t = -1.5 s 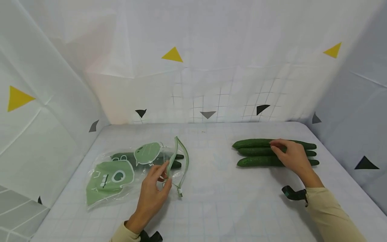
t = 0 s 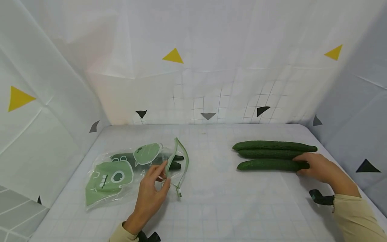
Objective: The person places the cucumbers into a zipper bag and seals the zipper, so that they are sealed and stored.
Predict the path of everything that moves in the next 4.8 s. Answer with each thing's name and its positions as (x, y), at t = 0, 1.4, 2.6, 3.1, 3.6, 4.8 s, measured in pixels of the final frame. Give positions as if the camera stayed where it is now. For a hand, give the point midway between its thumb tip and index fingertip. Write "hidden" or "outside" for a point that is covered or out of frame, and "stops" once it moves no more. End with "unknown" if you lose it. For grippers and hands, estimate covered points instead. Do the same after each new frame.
long green cucumber: (277, 164) (258, 155) (232, 156) (215, 157) (204, 159) (180, 165)
right hand: (300, 169) (281, 159) (255, 158) (244, 159) (232, 161) (205, 168)

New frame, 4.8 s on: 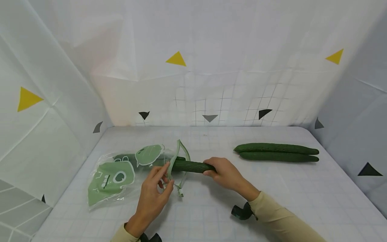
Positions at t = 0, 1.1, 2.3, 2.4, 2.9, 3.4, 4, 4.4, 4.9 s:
long green cucumber: (181, 166) (173, 175) (167, 172) (166, 172) (157, 171) (150, 172) stops
right hand: (206, 169) (197, 176) (193, 171) (192, 171) (183, 171) (177, 172) (183, 176) (189, 167) (229, 152)

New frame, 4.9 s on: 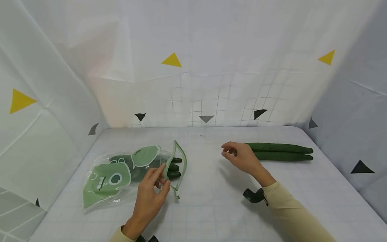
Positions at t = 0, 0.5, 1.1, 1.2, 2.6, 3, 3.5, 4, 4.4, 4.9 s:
long green cucumber: (274, 156) (274, 156) (274, 156) (274, 156) (275, 160) (271, 158) (254, 157) (235, 157) (226, 158) (219, 158)
right hand: (225, 152) (253, 146) (281, 149) (285, 150) (294, 164) (290, 162) (272, 159) (254, 158) (247, 159) (239, 158)

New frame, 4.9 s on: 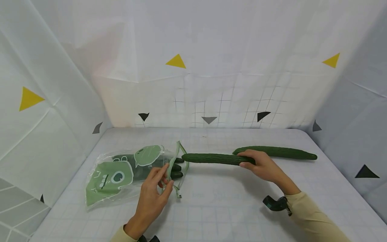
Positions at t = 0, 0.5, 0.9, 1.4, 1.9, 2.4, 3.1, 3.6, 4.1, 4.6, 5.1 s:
long green cucumber: (221, 159) (209, 162) (199, 164) (190, 169) (183, 173) (176, 176) (174, 182) (174, 182) (163, 179) (155, 178) (154, 178)
right hand: (242, 160) (232, 162) (224, 165) (214, 169) (205, 174) (196, 177) (195, 183) (207, 185) (197, 178) (190, 175) (190, 176)

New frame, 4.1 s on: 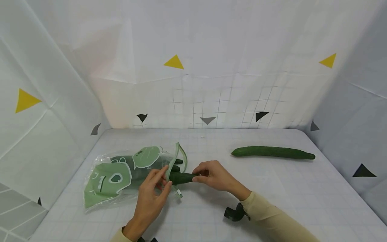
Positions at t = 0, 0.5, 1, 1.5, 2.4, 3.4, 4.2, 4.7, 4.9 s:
long green cucumber: (161, 179) (154, 179) (153, 179) (150, 181) (142, 182) (140, 185) stops
right hand: (196, 178) (189, 175) (188, 177) (186, 179) (177, 182) (222, 159) (281, 144) (300, 148) (299, 153)

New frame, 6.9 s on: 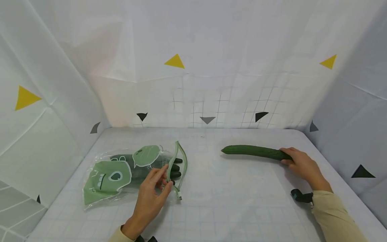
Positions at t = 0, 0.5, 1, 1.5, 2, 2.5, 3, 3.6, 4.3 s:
long green cucumber: (262, 151) (258, 153) (256, 154) (252, 154) (248, 154) (240, 153) (230, 153) (216, 153) (202, 154)
right hand: (285, 156) (281, 157) (278, 157) (275, 156) (271, 157) (264, 156) (255, 154) (243, 153) (229, 153)

